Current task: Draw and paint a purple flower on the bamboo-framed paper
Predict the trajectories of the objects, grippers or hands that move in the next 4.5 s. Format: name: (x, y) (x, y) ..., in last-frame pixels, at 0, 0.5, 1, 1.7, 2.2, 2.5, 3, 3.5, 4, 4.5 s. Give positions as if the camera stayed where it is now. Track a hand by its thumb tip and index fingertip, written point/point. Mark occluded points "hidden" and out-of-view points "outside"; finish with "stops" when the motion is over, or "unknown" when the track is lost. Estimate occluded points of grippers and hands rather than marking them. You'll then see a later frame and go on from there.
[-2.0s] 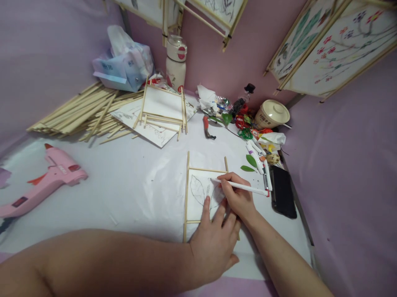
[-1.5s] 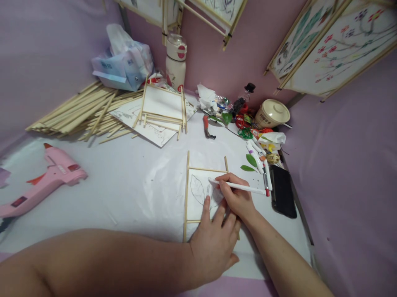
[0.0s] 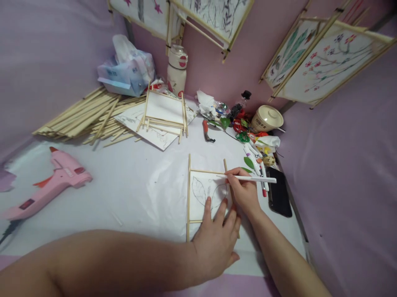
white pen: (248, 178) (239, 179) stops
right hand: (229, 174)/(225, 175) (223, 178)/(219, 179) (221, 178)/(218, 180) (219, 178)/(216, 180) (219, 176)/(216, 179) (219, 176)/(216, 178) (219, 175)/(215, 176) (219, 175)/(216, 176) (220, 176)/(218, 180) (220, 175)/(217, 176)

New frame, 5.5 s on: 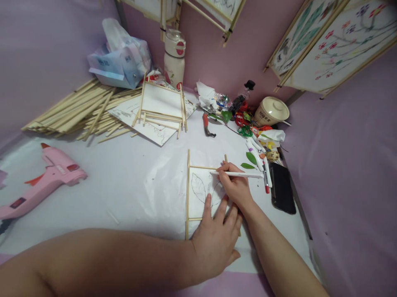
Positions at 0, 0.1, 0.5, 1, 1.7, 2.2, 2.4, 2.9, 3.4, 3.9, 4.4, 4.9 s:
white pen: (238, 174) (236, 174) (238, 175) (239, 174) (236, 174) (240, 174) (250, 176) (244, 180) (240, 181) stops
right hand: (221, 171)/(217, 174) (220, 171)/(217, 175) (221, 171)/(218, 175) (221, 172)/(218, 175) (220, 171)/(216, 174) (223, 172)/(220, 175) (231, 172)/(227, 173) (226, 175)/(227, 178) (224, 177)/(224, 180) stops

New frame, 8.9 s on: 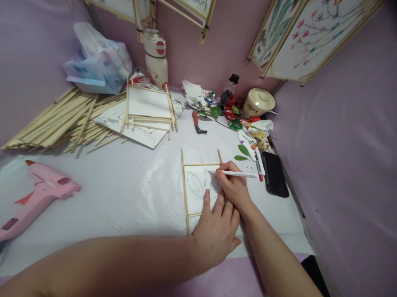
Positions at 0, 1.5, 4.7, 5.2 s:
white pen: (233, 173) (234, 174) hidden (222, 184)
left hand: (243, 237)/(239, 204) (243, 237)/(238, 204) (241, 244)/(237, 204) (245, 251)/(240, 207)

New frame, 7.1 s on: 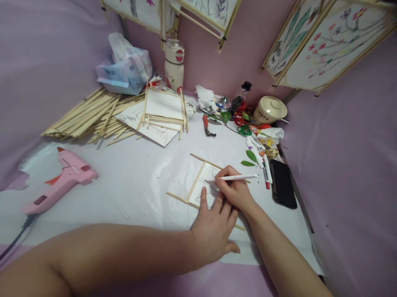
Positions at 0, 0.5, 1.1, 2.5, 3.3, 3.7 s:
white pen: (233, 178) (232, 178) (233, 177) (240, 177) (245, 173) (265, 174)
left hand: (244, 248)/(239, 206) (244, 248)/(239, 206) (244, 249)/(239, 206) (244, 248)/(239, 205) (245, 253)/(239, 208) (241, 246)/(244, 217)
right hand: (218, 179)/(219, 181) (218, 177)/(218, 180) (219, 176)/(220, 179) (223, 175)/(224, 178) (229, 173)/(231, 177) (250, 166)/(245, 164)

